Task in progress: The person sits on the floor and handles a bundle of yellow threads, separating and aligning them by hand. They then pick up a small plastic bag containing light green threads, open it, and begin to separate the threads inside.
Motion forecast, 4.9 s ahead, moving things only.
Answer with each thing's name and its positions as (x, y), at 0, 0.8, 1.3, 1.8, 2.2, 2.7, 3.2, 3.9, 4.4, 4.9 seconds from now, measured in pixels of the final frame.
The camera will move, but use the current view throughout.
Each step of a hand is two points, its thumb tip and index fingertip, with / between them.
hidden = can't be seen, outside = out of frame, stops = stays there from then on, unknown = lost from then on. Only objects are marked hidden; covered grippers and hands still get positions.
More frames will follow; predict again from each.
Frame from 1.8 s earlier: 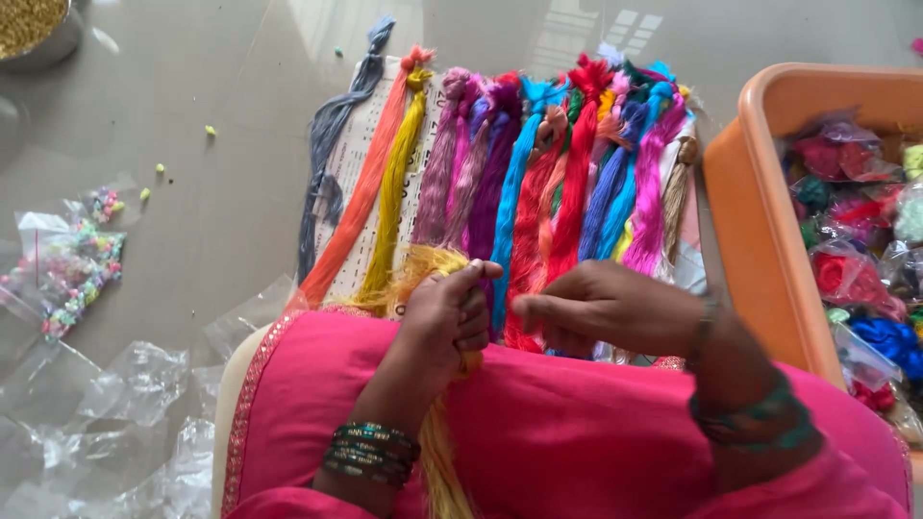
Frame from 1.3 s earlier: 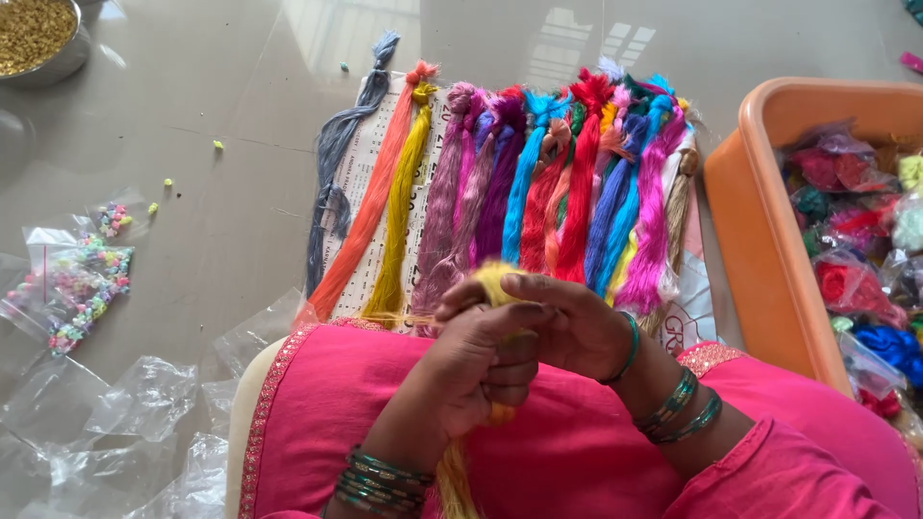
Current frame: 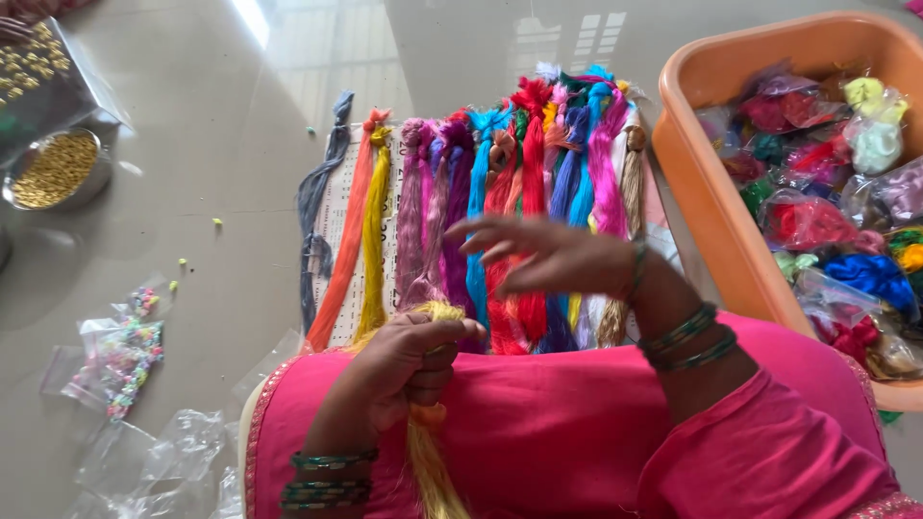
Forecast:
golden yellow thread bundle: (427, 404) (384, 379) (370, 368) (374, 356) (386, 354) (403, 354) (427, 342) (709, 391) (708, 423) (752, 497)
left hand: (466, 329)/(474, 335) (402, 330)/(396, 344) (408, 309)/(394, 304) (420, 256)/(406, 285) (433, 243)/(429, 279) (470, 239)/(461, 277) (476, 233)/(455, 232) (710, 427)/(683, 433) (707, 444)/(690, 457) outside/(718, 499)
right hand: (497, 293)/(452, 234) (507, 325)/(476, 270) (515, 322)/(483, 267) (515, 316)/(483, 267) (517, 318)/(485, 264) (472, 371)/(426, 264) (455, 296)/(441, 285) (877, 418)/(812, 384) outside (819, 459)/(763, 443)

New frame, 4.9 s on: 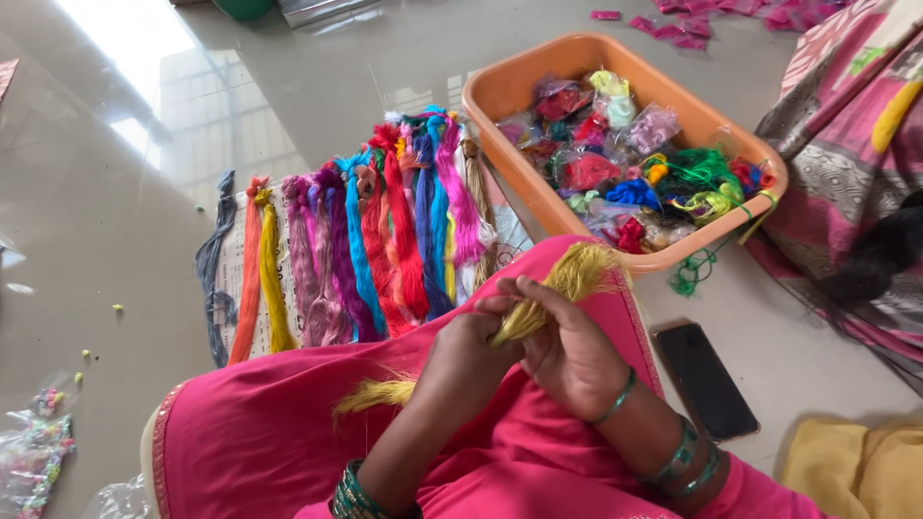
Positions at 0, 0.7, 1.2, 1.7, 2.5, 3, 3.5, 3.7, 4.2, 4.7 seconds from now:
golden yellow thread bundle: (512, 327) (533, 322) (507, 335) (532, 322) (504, 330) (486, 332) (485, 328) (483, 329) (480, 326) (470, 343)
left hand: (519, 347)/(507, 345) (528, 338)/(526, 349) (521, 347)/(520, 367) (516, 337)/(526, 355) (489, 342)/(494, 362) (457, 341)/(465, 358) (459, 338)/(469, 354) (459, 339)/(469, 354) (455, 334)/(467, 349) (472, 366)/(482, 364)
right hand: (527, 285)/(502, 288) (719, 228)/(762, 183) (508, 353)/(479, 281) (636, 268)/(607, 242) (746, 300)/(724, 232) (616, 316)/(615, 281) (659, 274)/(650, 269) (678, 272)/(663, 262) (617, 288)/(610, 251) (529, 311)/(482, 259)

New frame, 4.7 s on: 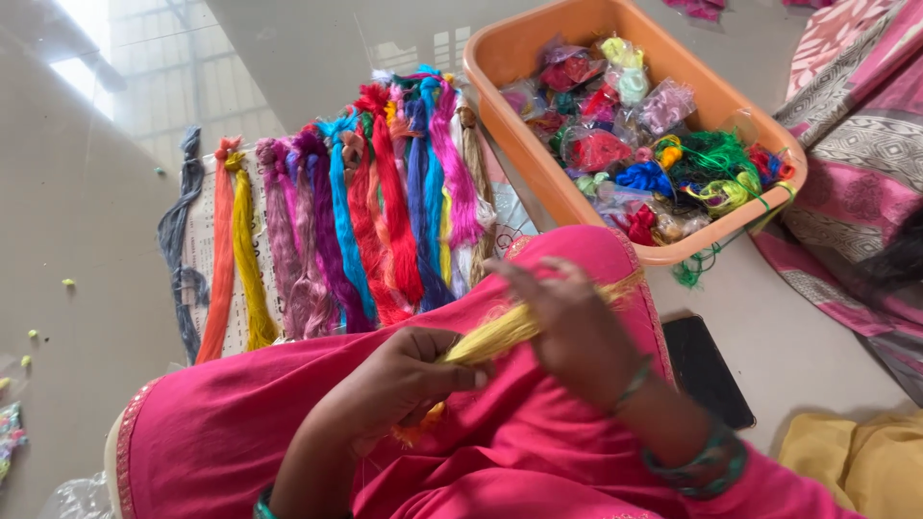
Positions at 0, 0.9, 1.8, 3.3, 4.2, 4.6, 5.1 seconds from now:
golden yellow thread bundle: (476, 346) (502, 327) (501, 324) (495, 329) stops
left hand: (479, 371)/(489, 368) (480, 330)/(493, 361) (476, 334)/(485, 359) (477, 340)/(484, 364) stops
right hand: (538, 311)/(490, 255) (577, 326)/(572, 309) (621, 268)/(619, 248) (587, 304)/(574, 291) (628, 280)/(624, 271) (622, 276)/(612, 261) (572, 296)/(556, 297)

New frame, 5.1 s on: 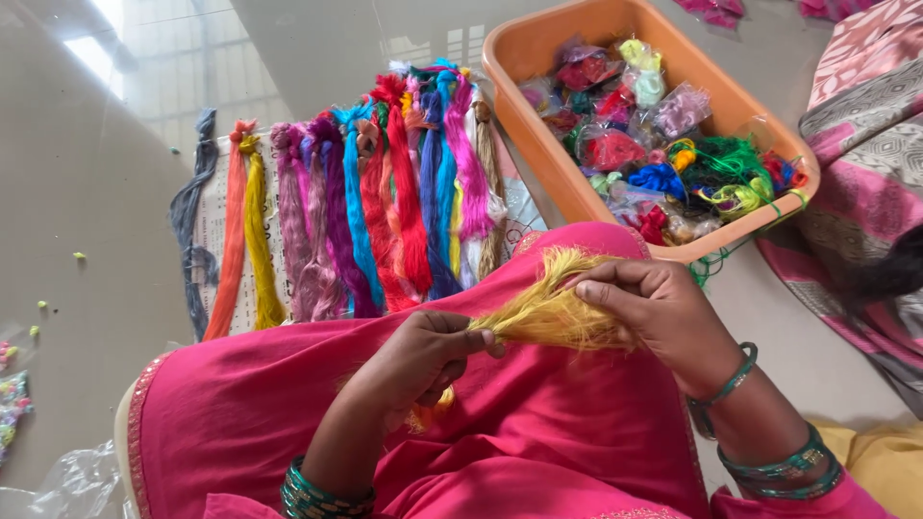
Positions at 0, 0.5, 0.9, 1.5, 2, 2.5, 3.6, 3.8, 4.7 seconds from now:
golden yellow thread bundle: (508, 320) (508, 319) (508, 322) (504, 319) (505, 323) (538, 333) stops
left hand: (490, 333)/(498, 352) (487, 332)/(496, 349) (490, 332)/(497, 351) (487, 332)/(494, 355) (477, 310)/(437, 281) (539, 316)/(543, 314) (523, 302)/(527, 295) (527, 307)/(533, 298) (534, 328)/(540, 318)
right hand: (589, 288)/(573, 288) (635, 264)/(648, 223) (552, 306)/(584, 298) (630, 258)/(646, 252) (574, 307)/(572, 291) (578, 316)/(561, 297) (566, 318)/(565, 260) (555, 328)/(549, 291) (552, 311)/(566, 280)

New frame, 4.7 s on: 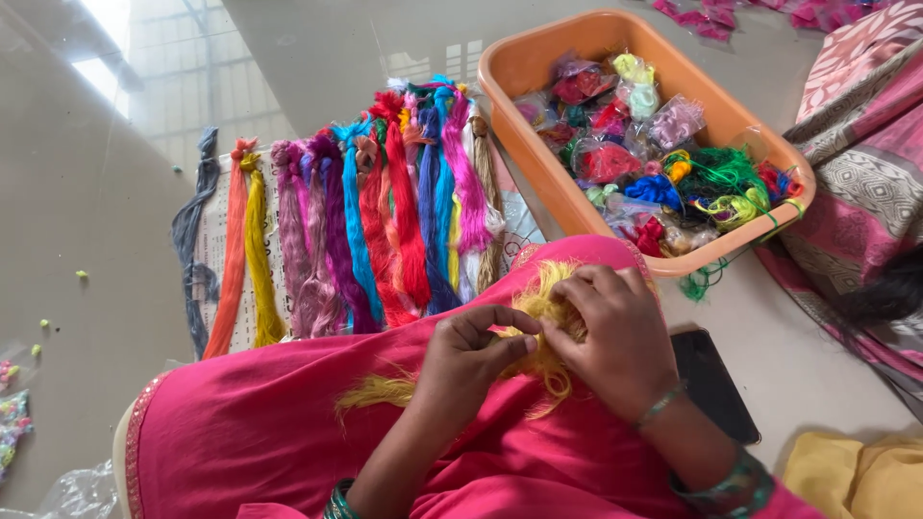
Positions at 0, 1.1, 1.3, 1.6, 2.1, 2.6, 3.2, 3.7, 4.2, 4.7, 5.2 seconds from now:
golden yellow thread bundle: (531, 346) (542, 343) (541, 345) (538, 360) (436, 366) (489, 346) (551, 378) (555, 378) (546, 368) (545, 366) (540, 361)
left hand: (530, 339)/(535, 329) (520, 365)/(535, 362) (519, 364)/(535, 361) (519, 363)/(536, 360) (439, 305)/(461, 334) (490, 370)/(473, 332) (562, 410)/(555, 415) (566, 404)/(557, 419) (544, 390)/(549, 407) (538, 388)/(547, 407) (532, 380)/(541, 397)
right hand: (548, 322)/(561, 291) (660, 245)/(672, 234) (611, 299)/(592, 265) (563, 332)/(547, 313) (522, 370)/(503, 296) (566, 337)/(507, 304) (602, 419)/(564, 297) (684, 350)/(615, 319) (674, 340)/(652, 320) (662, 316)/(641, 321) (704, 376)/(712, 368)

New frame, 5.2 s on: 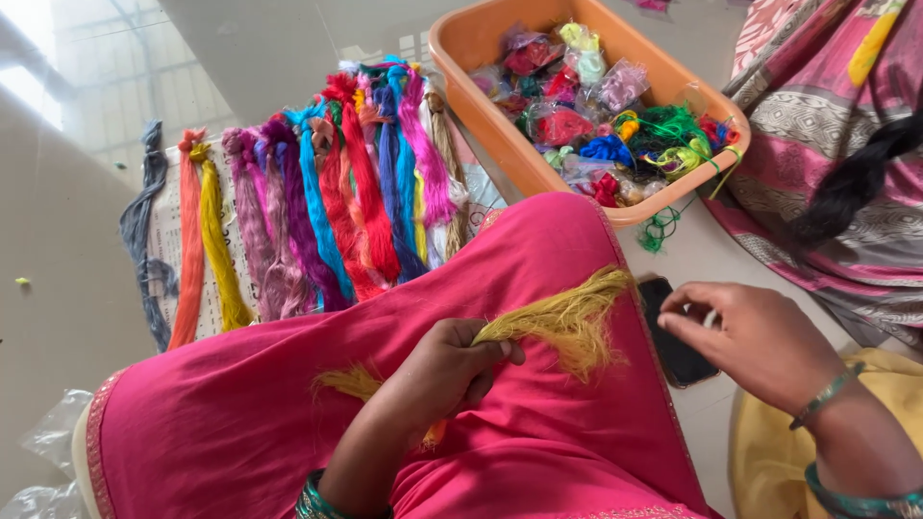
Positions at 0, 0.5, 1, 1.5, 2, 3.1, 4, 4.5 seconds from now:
golden yellow thread bundle: (512, 327) (523, 330) (513, 330) (509, 332) (509, 333) (507, 349) (512, 351) (525, 342)
left hand: (506, 346)/(516, 362) (508, 350)/(520, 366) (505, 353)/(515, 369) (504, 354)/(516, 372) (503, 354)/(515, 374) (533, 363)/(508, 387) (533, 384)/(524, 374) (533, 378)/(521, 341)
right hand: (665, 326)/(672, 319) (605, 306)/(587, 307) (635, 281)/(625, 292) (568, 320)/(563, 275) (658, 287)/(652, 252) (497, 388)/(467, 296) (528, 386)/(493, 283) (635, 284)/(596, 251)

